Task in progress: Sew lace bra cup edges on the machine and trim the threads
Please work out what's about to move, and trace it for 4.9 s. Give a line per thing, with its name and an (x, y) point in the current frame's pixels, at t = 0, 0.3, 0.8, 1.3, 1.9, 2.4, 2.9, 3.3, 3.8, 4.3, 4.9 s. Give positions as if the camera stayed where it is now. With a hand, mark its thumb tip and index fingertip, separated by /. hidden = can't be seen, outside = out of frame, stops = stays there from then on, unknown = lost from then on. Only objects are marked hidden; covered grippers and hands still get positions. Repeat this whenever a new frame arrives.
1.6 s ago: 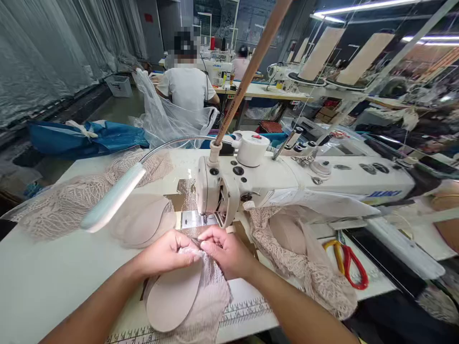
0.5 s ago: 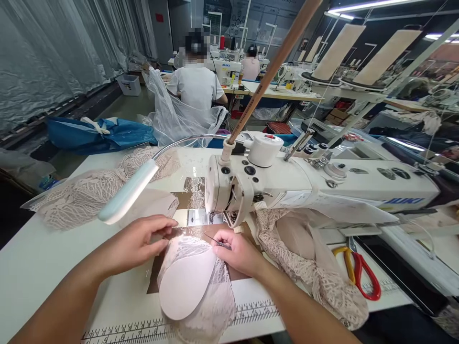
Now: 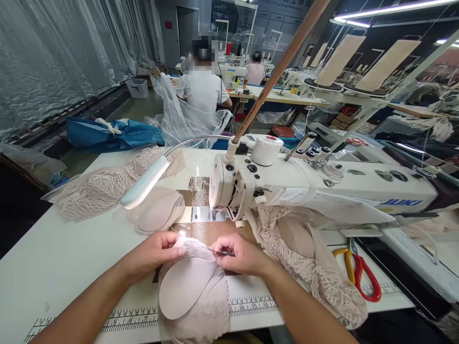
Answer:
beige lace bra cup: (192, 289) (191, 286) (197, 286) (198, 283) (228, 290) (223, 292) (225, 285) (225, 289) stops
beige lace bra cup: (158, 210) (158, 210) (158, 210) (158, 210) (158, 254) (162, 272) (166, 270) (168, 272) (172, 274) (173, 272) (164, 266)
metal thread snips: (222, 252) (220, 248) (215, 245) (223, 236) (226, 243) (204, 235) (207, 233) (207, 239) (211, 236) (203, 236) (204, 238)
left hand: (190, 251)/(186, 256) (198, 242)/(190, 253) (204, 246)/(203, 256) (194, 239)/(190, 243) (182, 223)/(177, 229) (185, 242)/(195, 229) (194, 240)/(191, 249) (195, 241)/(194, 248) (177, 257)/(178, 253) (185, 248)/(188, 242) (185, 242)/(181, 240)
right hand: (217, 259)/(217, 260) (215, 240)/(209, 239) (207, 251)/(203, 245) (211, 242)/(209, 233) (219, 248)/(213, 246) (195, 239)/(197, 246) (204, 235)/(198, 229) (199, 242)/(194, 237) (201, 241)/(201, 242) (192, 240)/(195, 241) (193, 239)/(194, 241)

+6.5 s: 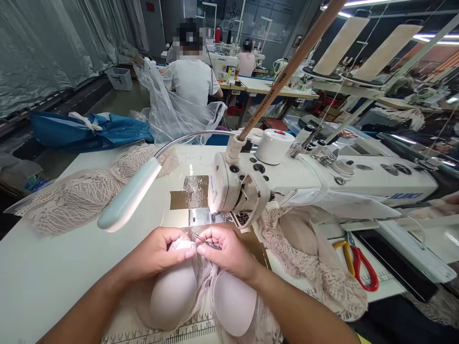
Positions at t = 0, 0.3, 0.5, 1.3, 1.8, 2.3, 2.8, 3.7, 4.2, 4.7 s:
beige lace bra cup: (236, 305) (236, 305) (236, 305) (236, 305) (236, 305) (236, 305) (239, 300) (127, 154) (147, 163) (147, 163)
beige lace bra cup: (173, 294) (173, 293) (173, 293) (177, 291) (178, 294) (181, 286) (180, 301) (52, 195) (66, 206) (66, 206)
metal thread snips: (210, 245) (208, 243) (212, 241) (213, 242) (209, 246) (210, 240) (258, 254) (268, 250) (273, 248) hidden
left hand: (195, 248)/(182, 259) (197, 248)/(182, 257) (196, 248)/(187, 256) (194, 244)/(187, 256) (195, 248)/(185, 261) (174, 217)/(184, 230) (190, 268)/(177, 272) (49, 190)/(37, 190) unknown
right hand: (197, 249)/(195, 245) (195, 251)/(194, 240) (197, 244)/(197, 246) (202, 248)/(198, 239) (198, 249)/(194, 246) (202, 246)/(202, 250) (242, 270)/(240, 254) (136, 182)/(123, 168) (266, 250)/(261, 244) (319, 236)/(308, 222)

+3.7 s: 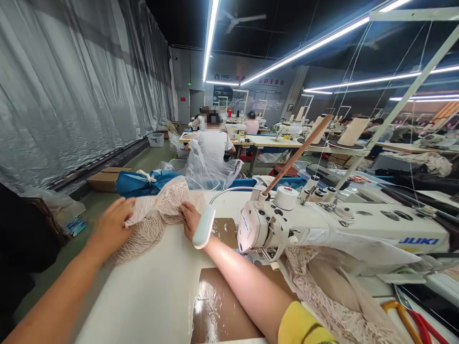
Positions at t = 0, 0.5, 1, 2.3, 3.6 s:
beige lace bra cup: (174, 199) (183, 205) stops
metal thread snips: (298, 297) (301, 294) hidden outside (294, 303)
beige lace bra cup: hidden hidden hidden (218, 305) (208, 287)
right hand: (184, 221)/(176, 210) (301, 295)/(295, 289) (355, 286)/(339, 270) outside outside

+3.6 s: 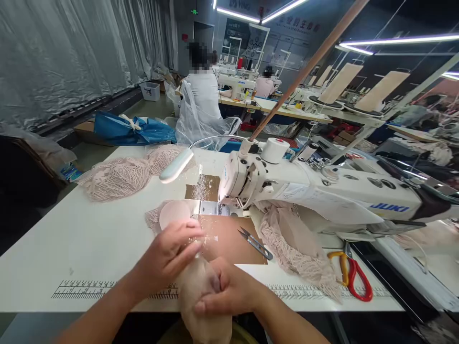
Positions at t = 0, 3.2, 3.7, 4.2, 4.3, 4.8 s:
beige lace bra cup: (169, 216) (139, 218) stops
beige lace bra cup: (201, 296) (227, 309) (224, 277) (212, 272) (210, 275) (213, 266)
right hand: (201, 318)/(198, 305) (230, 328)/(227, 324) (235, 266)/(229, 237) (222, 281)/(228, 277) (219, 278)/(220, 269) (236, 279)/(241, 277)

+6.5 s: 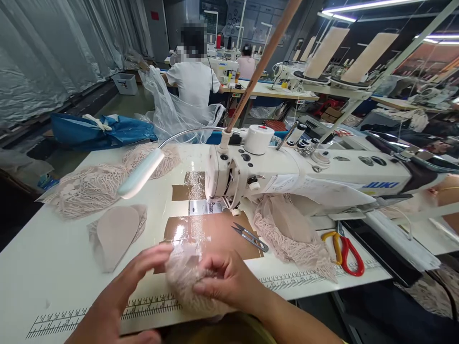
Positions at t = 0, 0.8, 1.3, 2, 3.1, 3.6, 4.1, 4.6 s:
beige lace bra cup: (117, 234) (117, 234) (117, 234) (117, 234) (117, 234) (117, 234) (117, 234) (104, 239)
beige lace bra cup: (192, 277) (190, 302) (195, 293) hidden (186, 224) (185, 220) (182, 213) (162, 233)
right hand: (196, 286)/(205, 282) (194, 276)/(197, 283) (199, 276)/(201, 280) (236, 240)/(234, 243) (224, 223)/(212, 215) (222, 225)/(212, 215) (222, 225)/(211, 216) (220, 226)/(210, 220)

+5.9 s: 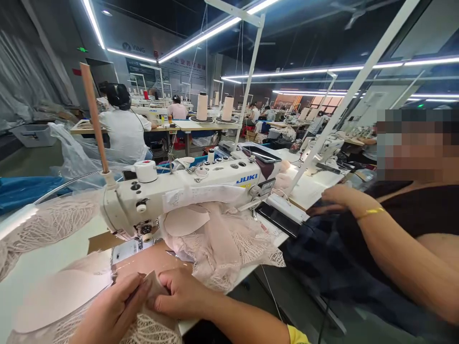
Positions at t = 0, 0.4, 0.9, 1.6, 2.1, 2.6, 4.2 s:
beige lace bra cup: (151, 308) (160, 302) (136, 323) (125, 336) (135, 338) (214, 278) (98, 325)
beige lace bra cup: (61, 298) (61, 298) (61, 298) (61, 298) (57, 305) outside outside
left hand: (150, 290)/(138, 303) (152, 303)/(154, 307) (118, 316)/(121, 334) (107, 324)/(110, 341) (70, 317)/(85, 302) outside/(21, 337) (80, 326)/outside
right hand: (151, 308)/(159, 303) (160, 291)/(163, 285) (191, 221)/(190, 209) (141, 295)/(143, 267) (140, 295)/(142, 283) outside (112, 304)/(141, 304)

